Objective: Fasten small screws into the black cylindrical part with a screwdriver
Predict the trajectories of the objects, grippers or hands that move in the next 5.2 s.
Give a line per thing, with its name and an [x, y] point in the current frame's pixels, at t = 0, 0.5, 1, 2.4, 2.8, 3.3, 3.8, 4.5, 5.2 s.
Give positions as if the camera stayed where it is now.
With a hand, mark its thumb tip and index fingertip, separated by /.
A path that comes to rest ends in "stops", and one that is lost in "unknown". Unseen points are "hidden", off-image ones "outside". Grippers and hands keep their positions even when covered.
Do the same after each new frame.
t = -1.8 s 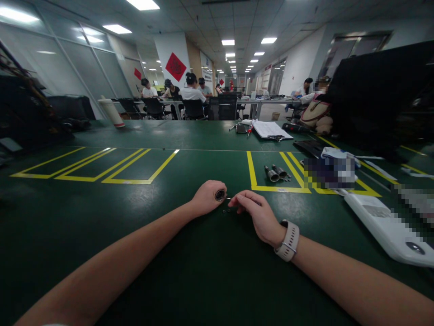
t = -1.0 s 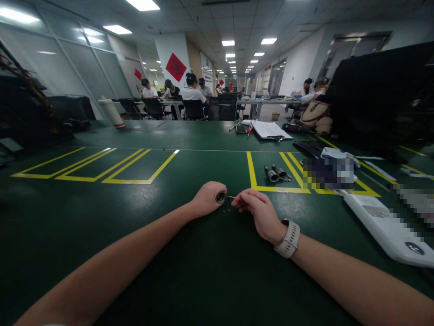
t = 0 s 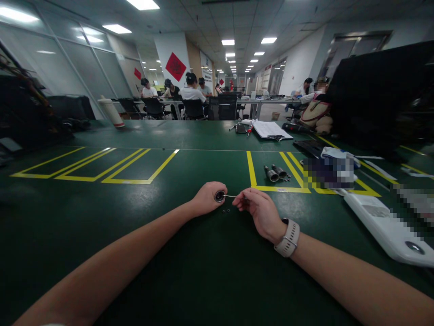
black cylindrical part: [220, 197] [221, 199] [221, 199] [221, 199] [221, 198] [220, 192] [201, 180] [216, 223] [218, 229]
purple-handled screwdriver: [242, 198] [243, 200] [244, 199] [246, 200] [250, 201] [252, 195] [252, 200] [257, 210] [263, 225]
left hand: [224, 198]/[224, 199] [223, 197]/[223, 201] [223, 198]/[223, 202] [222, 197]/[223, 200] [223, 197]/[223, 199] [227, 193]/[223, 192] [220, 180]/[212, 182] [214, 227]/[216, 211] [217, 234]/[218, 217]
right hand: [244, 192]/[239, 199] [242, 194]/[237, 201] [244, 192]/[241, 200] [247, 191]/[245, 201] [241, 188]/[246, 203] [249, 184]/[243, 191] [244, 186]/[245, 202] [242, 200]/[246, 215] [248, 212]/[250, 232]

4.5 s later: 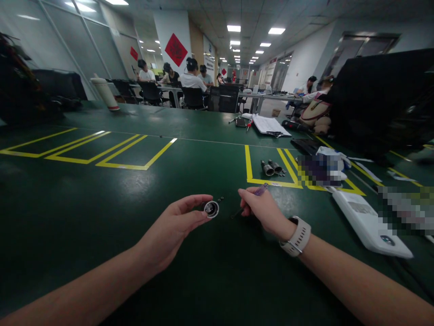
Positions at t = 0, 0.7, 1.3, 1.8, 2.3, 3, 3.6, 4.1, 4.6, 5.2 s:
black cylindrical part: [211, 209] [212, 215] [211, 220] [210, 225] [210, 226] [209, 226] [207, 201] [207, 203] [209, 209] [211, 218]
purple-handled screwdriver: [250, 200] [255, 213] [243, 258] [242, 269] [239, 272] [238, 273] [248, 199] [247, 202] [255, 212] [243, 248]
left hand: [209, 213]/[212, 198] [212, 219]/[213, 204] [215, 225]/[217, 210] [214, 227]/[216, 218] [214, 227]/[216, 217] [214, 228]/[216, 220] [209, 211]/[206, 194] [206, 210]/[207, 194] [210, 212]/[212, 200] [215, 222]/[218, 209]
right hand: [238, 190]/[240, 204] [242, 200]/[243, 219] [226, 247]/[223, 253] [221, 256]/[224, 263] [218, 257]/[223, 264] [217, 259]/[221, 264] [237, 198]/[234, 198] [238, 202]/[233, 206] [245, 209]/[237, 214] [232, 242]/[218, 240]

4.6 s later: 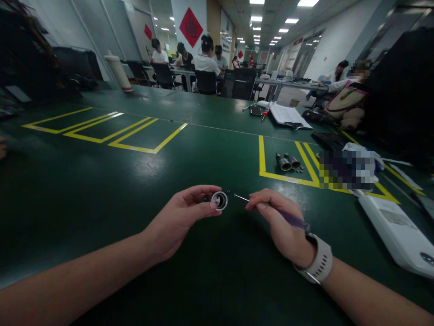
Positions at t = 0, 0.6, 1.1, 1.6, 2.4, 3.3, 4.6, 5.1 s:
black cylindrical part: [218, 200] [220, 211] [216, 216] [220, 213] [225, 212] [221, 216] [222, 166] [225, 172]
purple-handled screwdriver: [271, 209] [255, 248] [250, 258] [263, 199] [264, 206] [257, 249] [258, 174] [249, 190]
left hand: [220, 204]/[223, 191] [224, 215]/[228, 202] [221, 215]/[228, 206] [225, 225]/[224, 200] [229, 222]/[228, 199] [224, 217]/[230, 203] [237, 172]/[229, 168] [236, 175]/[227, 176]
right hand: [259, 204]/[250, 209] [242, 240]/[228, 236] [239, 247]/[224, 244] [251, 195]/[244, 199] [253, 206]/[248, 215] [243, 242]/[228, 241] [248, 173]/[246, 172] [241, 190]/[231, 186]

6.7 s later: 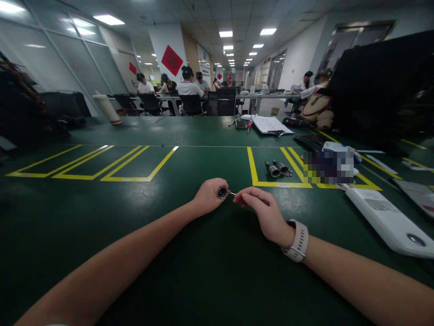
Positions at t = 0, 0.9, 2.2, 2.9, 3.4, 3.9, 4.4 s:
right hand: [242, 195]/[234, 199] [240, 198]/[232, 203] [246, 189]/[238, 193] [246, 189]/[238, 193] [248, 188]/[242, 193] [248, 189]/[243, 195] [249, 189]/[244, 195]

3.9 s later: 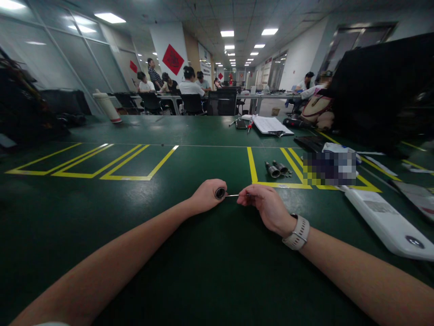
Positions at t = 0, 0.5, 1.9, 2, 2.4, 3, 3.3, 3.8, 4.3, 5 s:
purple-handled screwdriver: [246, 195] [247, 195] [242, 203] [243, 200] [242, 195] [243, 196] [243, 197] [243, 196] [245, 200] [246, 200]
right hand: [248, 189]/[242, 195] [249, 189]/[244, 196] [235, 202]/[226, 202] [236, 201]/[228, 200] [243, 191]/[234, 194] [243, 191]/[235, 195] [243, 192]/[234, 196] [245, 190]/[237, 194] [239, 198]/[230, 203] [240, 196]/[231, 201]

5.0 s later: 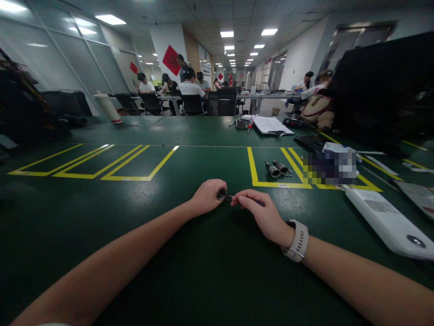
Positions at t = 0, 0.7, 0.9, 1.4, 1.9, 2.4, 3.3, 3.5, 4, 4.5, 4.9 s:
right hand: [240, 196]/[232, 201] [242, 194]/[233, 197] [240, 196]/[231, 199] [245, 191]/[237, 195] [244, 191]/[236, 197] [248, 191]/[243, 198] [237, 198]/[228, 201] [239, 197]/[229, 199] [242, 192]/[235, 197] [239, 197]/[231, 201] [244, 191]/[237, 196]

